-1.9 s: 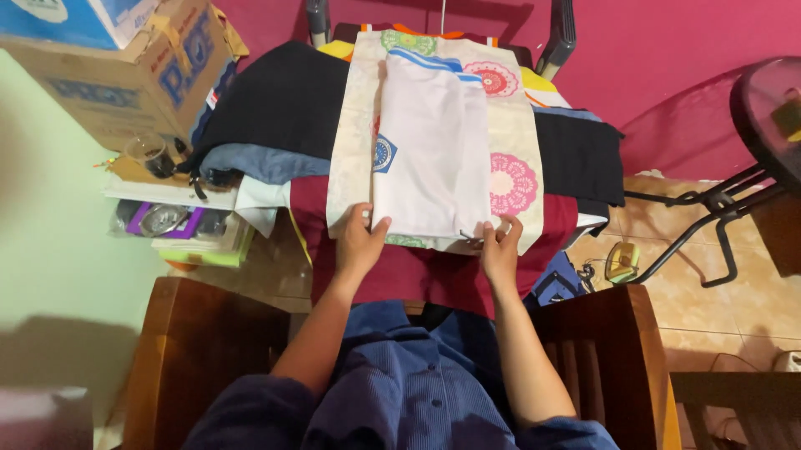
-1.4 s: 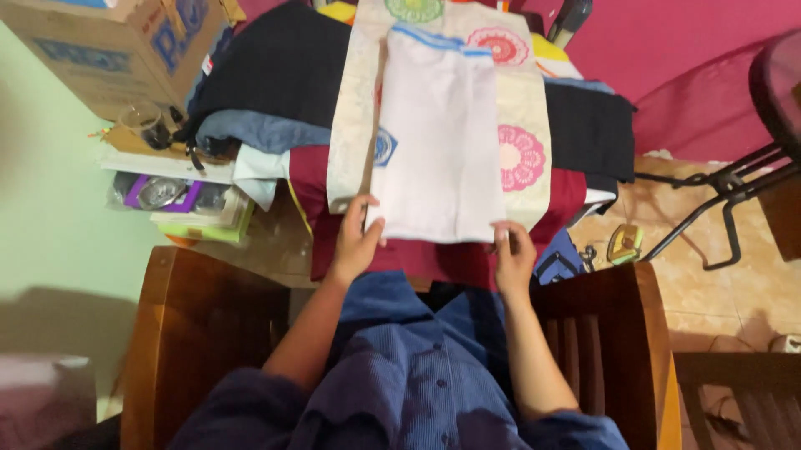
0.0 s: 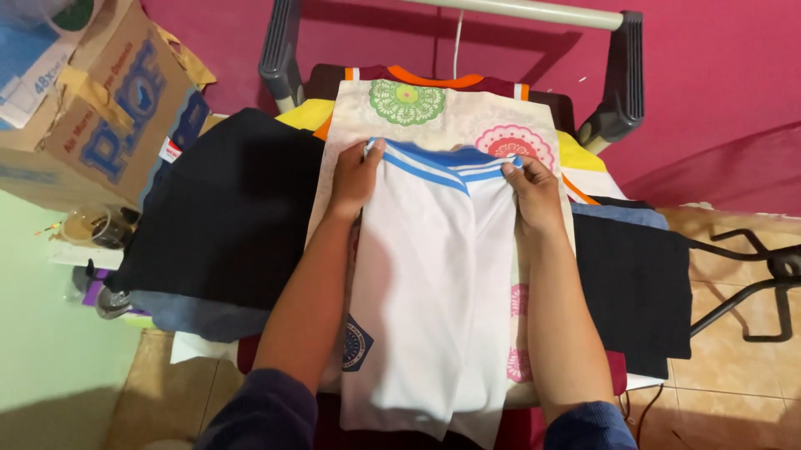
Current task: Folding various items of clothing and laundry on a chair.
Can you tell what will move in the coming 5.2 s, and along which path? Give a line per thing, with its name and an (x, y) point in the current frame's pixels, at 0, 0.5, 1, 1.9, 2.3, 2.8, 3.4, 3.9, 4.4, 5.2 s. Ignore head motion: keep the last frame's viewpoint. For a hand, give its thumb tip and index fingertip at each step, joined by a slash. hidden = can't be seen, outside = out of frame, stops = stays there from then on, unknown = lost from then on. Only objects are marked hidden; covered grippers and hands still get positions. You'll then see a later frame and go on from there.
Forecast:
white shirt with blue collar: (434, 285) (427, 288) (425, 317) (429, 345) (433, 333) (433, 282) (429, 218) (436, 213) (434, 214) (434, 227)
left hand: (382, 139)/(383, 159) (384, 148)/(368, 131) (391, 405)/(389, 384) outside (421, 443)/(448, 434) (373, 392)/(391, 340) (377, 217)/(372, 219) (373, 192)/(367, 180) (367, 185)/(360, 170) (377, 267)/(375, 242)
right hand: (498, 161)/(503, 154) (494, 164)/(500, 155) (503, 433)/(507, 396) (476, 440)/(522, 408) (480, 430)/(465, 388) (484, 339)/(482, 333) (459, 195)/(474, 181) (539, 206)/(540, 187) (502, 261)/(526, 220) (516, 256)/(536, 233)

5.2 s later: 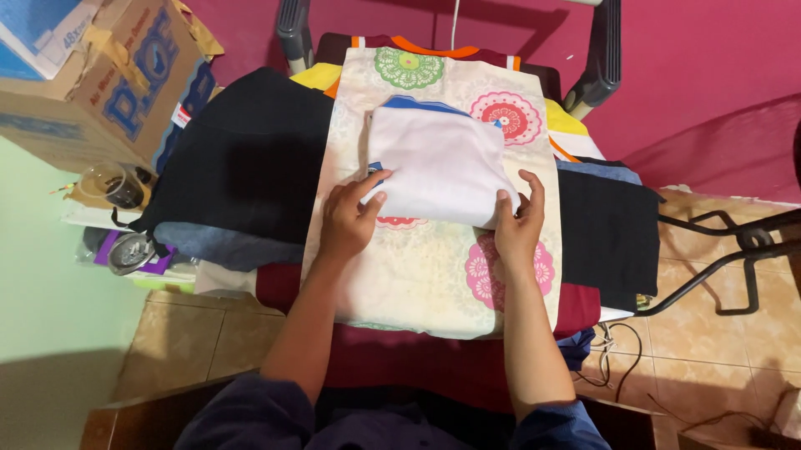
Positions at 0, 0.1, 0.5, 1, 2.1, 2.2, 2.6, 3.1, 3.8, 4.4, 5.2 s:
white shirt with blue collar: (438, 162) (438, 163) (436, 161) (435, 156) (442, 230) (442, 242) (446, 233) (445, 237) (442, 236) (447, 235) (447, 228)
left hand: (389, 192)/(388, 168) (386, 189)/(376, 162) (390, 189)/(364, 164) (447, 153)/(443, 127) (356, 277)/(369, 247) (353, 279)/(362, 258) (382, 237)/(375, 228) (381, 236)/(368, 217) (386, 209)/(359, 175) (386, 247)/(355, 193) (371, 264)/(354, 210)
right hand: (508, 194)/(526, 172) (510, 192)/(522, 169) (505, 191)/(501, 176) (448, 153)/(458, 130) (530, 302)/(522, 284) (531, 311)/(528, 301) (510, 256)/(521, 243) (516, 259)/(509, 259) (514, 237)/(516, 233) (504, 265)/(514, 251) (526, 267)/(535, 245)

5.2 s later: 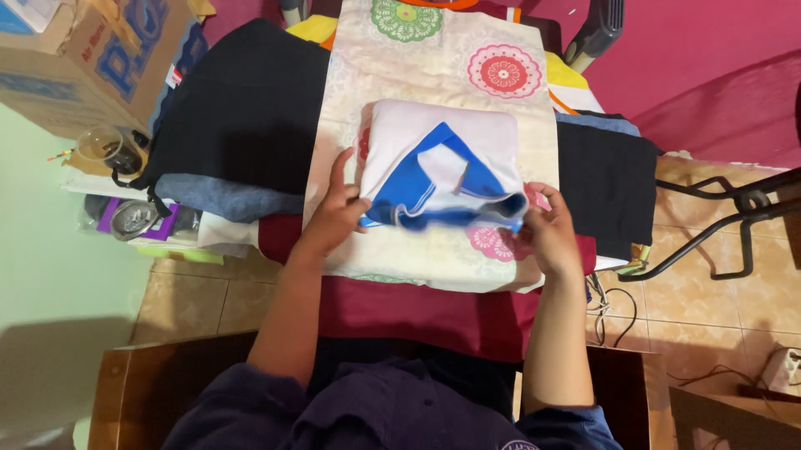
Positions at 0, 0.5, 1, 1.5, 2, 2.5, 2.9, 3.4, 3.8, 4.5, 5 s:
left hand: (368, 202)/(350, 150) (413, 188)/(402, 161) (396, 203)/(399, 180) (399, 207)/(366, 195) (367, 203)/(372, 200) (358, 205)/(357, 190) (378, 231)/(400, 218) (379, 213)/(387, 218) (390, 244)/(399, 242) (396, 189)/(376, 153) (374, 166)/(361, 152)
right hand: (519, 209)/(528, 188) (489, 210)/(512, 184) (533, 197)/(532, 196) (523, 207)/(534, 197) (507, 211)/(501, 207) (514, 208)/(500, 209) (484, 237)/(481, 216) (508, 221)/(512, 221) (490, 239)/(491, 217) (479, 202)/(496, 171) (521, 194)/(519, 184)

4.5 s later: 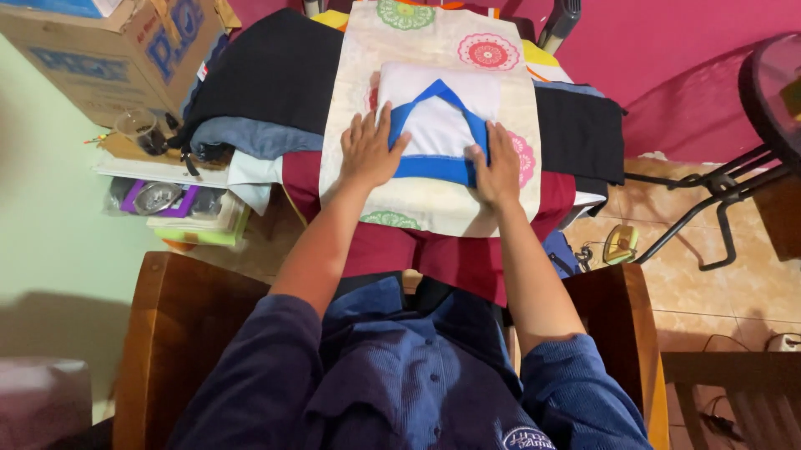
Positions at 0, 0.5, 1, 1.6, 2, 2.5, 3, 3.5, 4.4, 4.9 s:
white shirt with blue collar: (438, 122) (441, 120) (440, 125) (437, 145) (435, 146) (443, 145) (450, 133) (660, 109) (626, 257) (560, 262)
left hand: (406, 129)/(387, 105) (385, 120)/(374, 111) (387, 126)/(381, 123) (440, 84)/(427, 56) (410, 90)/(377, 64) (431, 119)/(385, 80) (427, 135)/(376, 98) (489, 161)/(491, 125) (523, 181)/(525, 146) (472, 159)/(472, 136)
right hand: (476, 145)/(488, 122) (511, 140)/(509, 131) (498, 150)/(503, 138) (461, 96)/(474, 78) (491, 92)/(500, 97) (491, 111)/(509, 106) (519, 186)/(481, 163) (686, 118)/(685, 111) (645, 268)/(633, 266) (680, 240)/(675, 231)

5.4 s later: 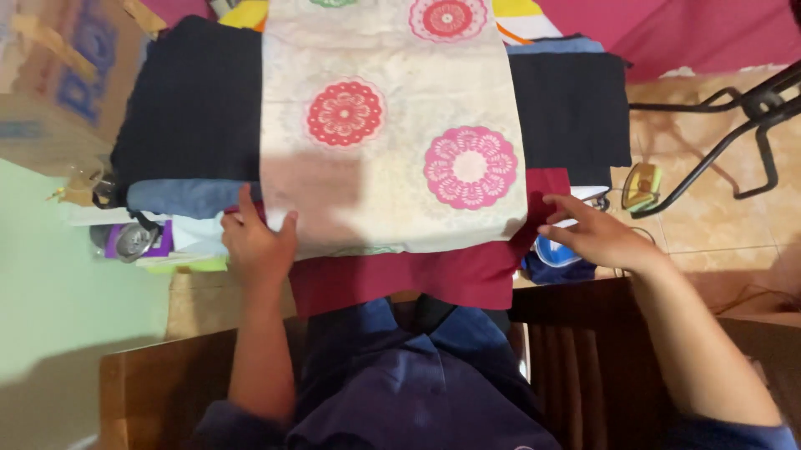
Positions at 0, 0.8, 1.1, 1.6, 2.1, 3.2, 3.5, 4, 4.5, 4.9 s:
cream pillowcase with mandala print: (390, 115) (381, 120) (379, 134) (383, 264) (380, 218) (405, 158) (402, 155) (400, 149) (381, 165) (381, 306)
left hand: (292, 218)/(249, 188) (297, 252)/(291, 249) (280, 265)/(278, 260) (185, 403)/(197, 390) (187, 295)/(201, 274) (279, 69)/(275, 72) (281, 68)/(278, 62) (271, 66)/(264, 41) (197, 109)/(194, 105) (1, 296)/(35, 293)
right hand: (541, 230)/(547, 200) (503, 215)/(539, 212) (514, 230)/(532, 218) (626, 359)/(642, 370) (630, 246)/(611, 255) (516, 53)/(520, 50) (506, 58)/(516, 50) (505, 60)/(512, 33) (600, 108)/(589, 101) (744, 203)/(664, 229)

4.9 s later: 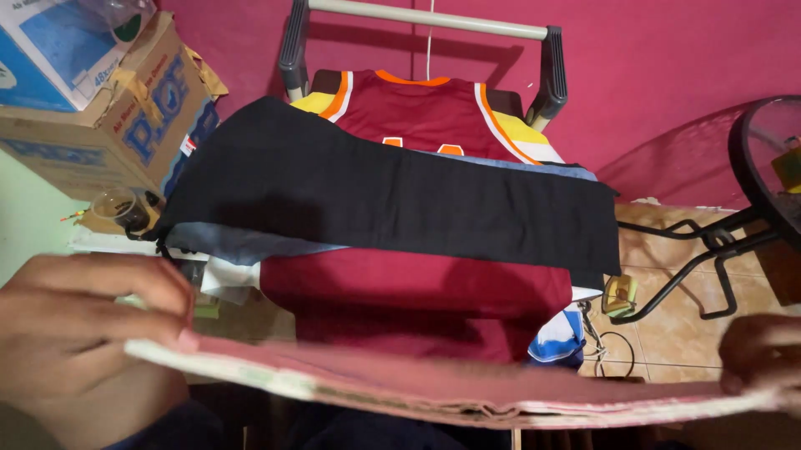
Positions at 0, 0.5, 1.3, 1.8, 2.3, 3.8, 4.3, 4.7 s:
cream pillowcase with mandala print: (444, 385) (443, 179) (412, 229) (413, 219) (420, 205) (446, 215) (480, 240) (476, 247)
left hand: (174, 336)/(189, 336) (227, 123)/(231, 134) (306, 272)/(315, 265) (410, 248)/(403, 225) (443, 255)/(451, 237) (409, 136)/(417, 128) (533, 171)/(533, 165) (527, 188)/(528, 185)
right hand: (730, 336)/(670, 348) (701, 194)/(704, 198) (527, 293)/(523, 292) (465, 249)/(490, 243) (448, 256)/(461, 249) (480, 287)/(480, 262) (526, 316)/(525, 289) (520, 320)/(522, 296)

